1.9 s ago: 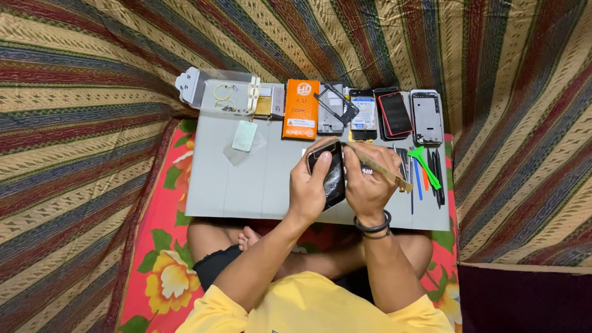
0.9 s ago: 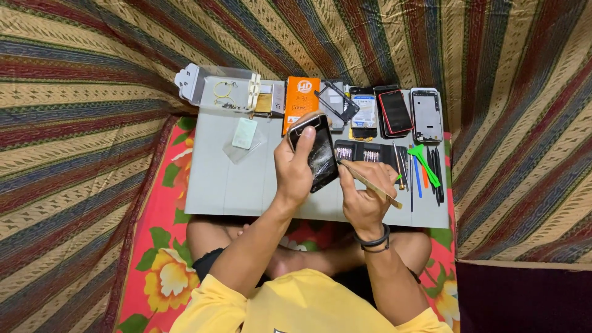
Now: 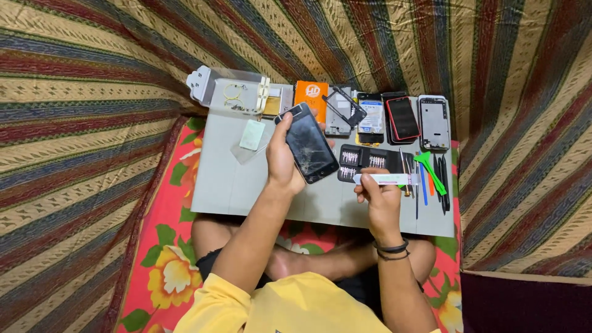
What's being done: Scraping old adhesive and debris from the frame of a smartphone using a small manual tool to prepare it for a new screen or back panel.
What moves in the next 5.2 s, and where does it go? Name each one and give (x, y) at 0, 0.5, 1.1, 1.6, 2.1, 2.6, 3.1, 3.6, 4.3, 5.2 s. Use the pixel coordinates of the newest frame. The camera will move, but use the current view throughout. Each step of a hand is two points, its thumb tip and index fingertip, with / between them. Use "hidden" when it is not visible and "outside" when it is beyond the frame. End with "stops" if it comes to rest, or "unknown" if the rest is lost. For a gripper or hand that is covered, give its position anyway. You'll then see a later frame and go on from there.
black smartphone with cracked screen: (307, 143) (319, 159) (318, 157) (307, 154) (305, 169) (309, 174) (309, 175) (305, 172) (301, 166) (300, 163)
flat metal pry tool with labelled grip: (386, 179) (387, 185) (396, 189) (385, 205) (380, 195) (381, 194) (378, 196) (372, 199) (375, 194) (372, 190)
left hand: (287, 117)/(310, 114) (282, 124)/(323, 118) (277, 118)/(324, 111) (257, 124)/(303, 109) (249, 172)/(290, 126) (260, 187)/(298, 138) (261, 186)/(299, 140) (259, 183)/(294, 138) (249, 169)/(282, 128) (243, 160)/(275, 122)
right hand: (366, 175)/(363, 172) (373, 179)/(367, 173) (379, 181)/(381, 171) (362, 193)/(370, 188) (355, 178)/(361, 180) (358, 178)/(364, 179) (354, 178)/(359, 179) (344, 181)/(347, 183) (348, 184)/(353, 185) (351, 182)/(354, 177)

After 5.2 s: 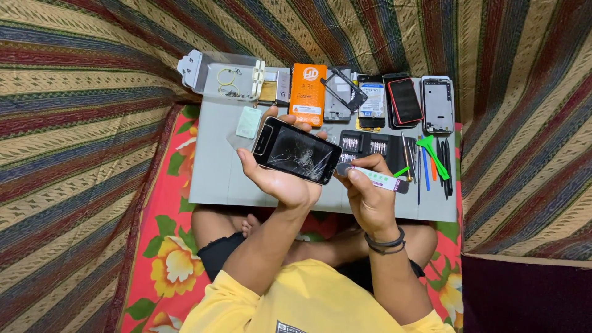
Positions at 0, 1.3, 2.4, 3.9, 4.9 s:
black smartphone with cracked screen: (297, 151) (295, 151) (310, 151) (300, 160) (293, 153)
left hand: (237, 150)/(270, 108) (234, 148)/(270, 108) (259, 129)/(299, 106) (254, 169)/(283, 123) (244, 154)/(271, 114)

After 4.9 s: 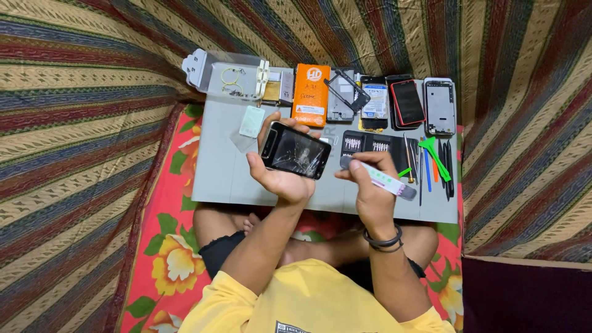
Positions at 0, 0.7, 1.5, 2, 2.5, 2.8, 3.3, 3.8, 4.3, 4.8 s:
black smartphone with cracked screen: (296, 151) (284, 143) (269, 150) (277, 152) (278, 158) (283, 162) (291, 177) (302, 179) (302, 182) (304, 185)
flat metal pry tool with labelled grip: (378, 178) (371, 179) (312, 189) (316, 184) (354, 186) (346, 190) (345, 176) (349, 179) (345, 180) (353, 172)
left hand: (247, 152)/(274, 112) (236, 138)/(262, 107) (224, 143)/(248, 116) (235, 143)/(258, 117) (236, 147)/(261, 125) (244, 144)/(270, 128) (255, 156)/(282, 145) (267, 155)/(292, 145) (268, 157)/(294, 148) (271, 160)/(296, 151)
right hand: (355, 162)/(355, 157) (359, 163)/(353, 153) (308, 185)/(311, 181) (314, 182)/(314, 175) (340, 175)/(346, 176) (332, 178)/(340, 179) (349, 182)/(353, 154) (350, 176)/(343, 166) (348, 175)/(345, 164) (351, 170)/(355, 154)

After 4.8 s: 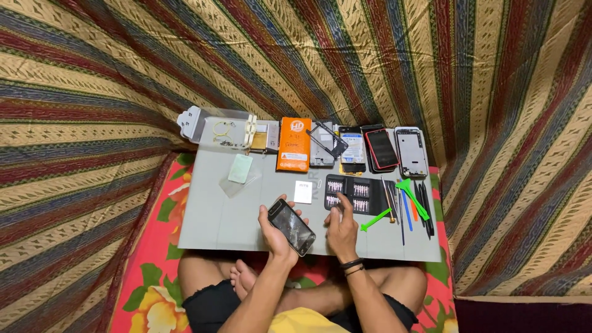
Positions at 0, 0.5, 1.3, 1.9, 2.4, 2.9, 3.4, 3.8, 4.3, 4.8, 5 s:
black smartphone with cracked screen: (291, 227) (284, 228) (278, 229) (275, 229) (271, 229) (275, 195) (300, 213) (304, 211) (292, 202) (298, 203) (302, 202)
flat metal pry tool with labelled grip: (338, 212) (332, 216) (343, 215) (336, 220) (314, 228) (331, 222) (356, 215) (340, 205) (331, 212) (335, 214) (339, 215)
left hand: (259, 204)/(283, 194) (252, 207)/(275, 197) (245, 209)/(270, 199) (241, 208)/(265, 198) (234, 208)/(260, 196) (224, 173)/(261, 154) (275, 176)/(314, 175) (276, 177)/(315, 171) (253, 176)/(288, 161) (262, 175)/(295, 163) (267, 176)/(297, 164)
right hand: (336, 210)/(338, 195) (327, 215)/(331, 197) (353, 195)/(343, 191) (329, 213)/(321, 213) (304, 225)/(302, 223) (336, 211)/(324, 208) (357, 197)/(352, 189) (335, 203)/(334, 190) (319, 208)/(321, 201) (325, 208)/(324, 202) (327, 206)/(328, 203)

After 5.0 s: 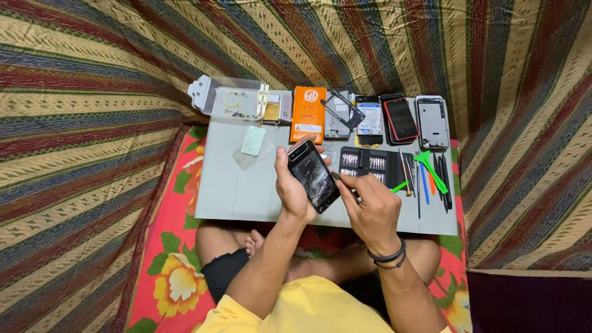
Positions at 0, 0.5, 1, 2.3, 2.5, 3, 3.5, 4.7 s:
black smartphone with cracked screen: (314, 176) (319, 177) (318, 177) (323, 188) (329, 192) (332, 190) (335, 192) (333, 196)
flat metal pry tool with labelled grip: (352, 189) (358, 180) (356, 181) (383, 178) (411, 157) (383, 167) (379, 171) (384, 174)
left hand: (277, 148)/(309, 137) (286, 146)/(318, 137) (290, 143)/(323, 138) (308, 155)/(331, 148) (315, 159)/(338, 152) (326, 159)/(340, 149) (331, 166)/(344, 153) (333, 168)/(348, 157)
right hand: (340, 180)/(341, 177) (345, 179)/(347, 175) (345, 181)/(343, 175) (378, 173)/(379, 159) (377, 159)/(374, 154) (355, 164)/(356, 158) stops

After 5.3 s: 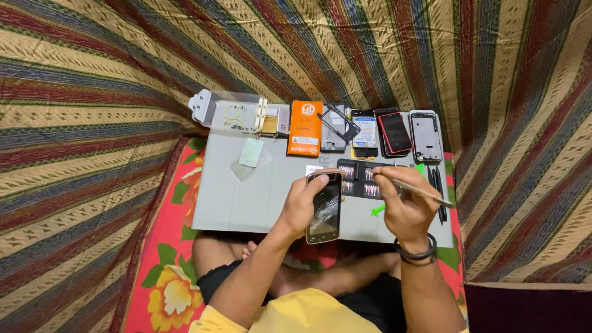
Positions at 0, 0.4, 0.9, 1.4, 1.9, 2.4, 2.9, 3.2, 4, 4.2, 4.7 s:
flat metal pry tool with labelled grip: (414, 190) (376, 182) (379, 185) (379, 189) (381, 191) (378, 188) (382, 188) (376, 190) (380, 186) (375, 188) (371, 189)
right hand: (377, 174)/(381, 173) (348, 178)/(351, 173) (349, 179)/(352, 174) (347, 178)/(351, 176) (349, 179)/(353, 178) (346, 181)/(349, 180) (352, 179)/(354, 178) (345, 185)/(346, 185) (346, 180)/(349, 179) (343, 181)/(345, 181) (338, 187)/(340, 186)

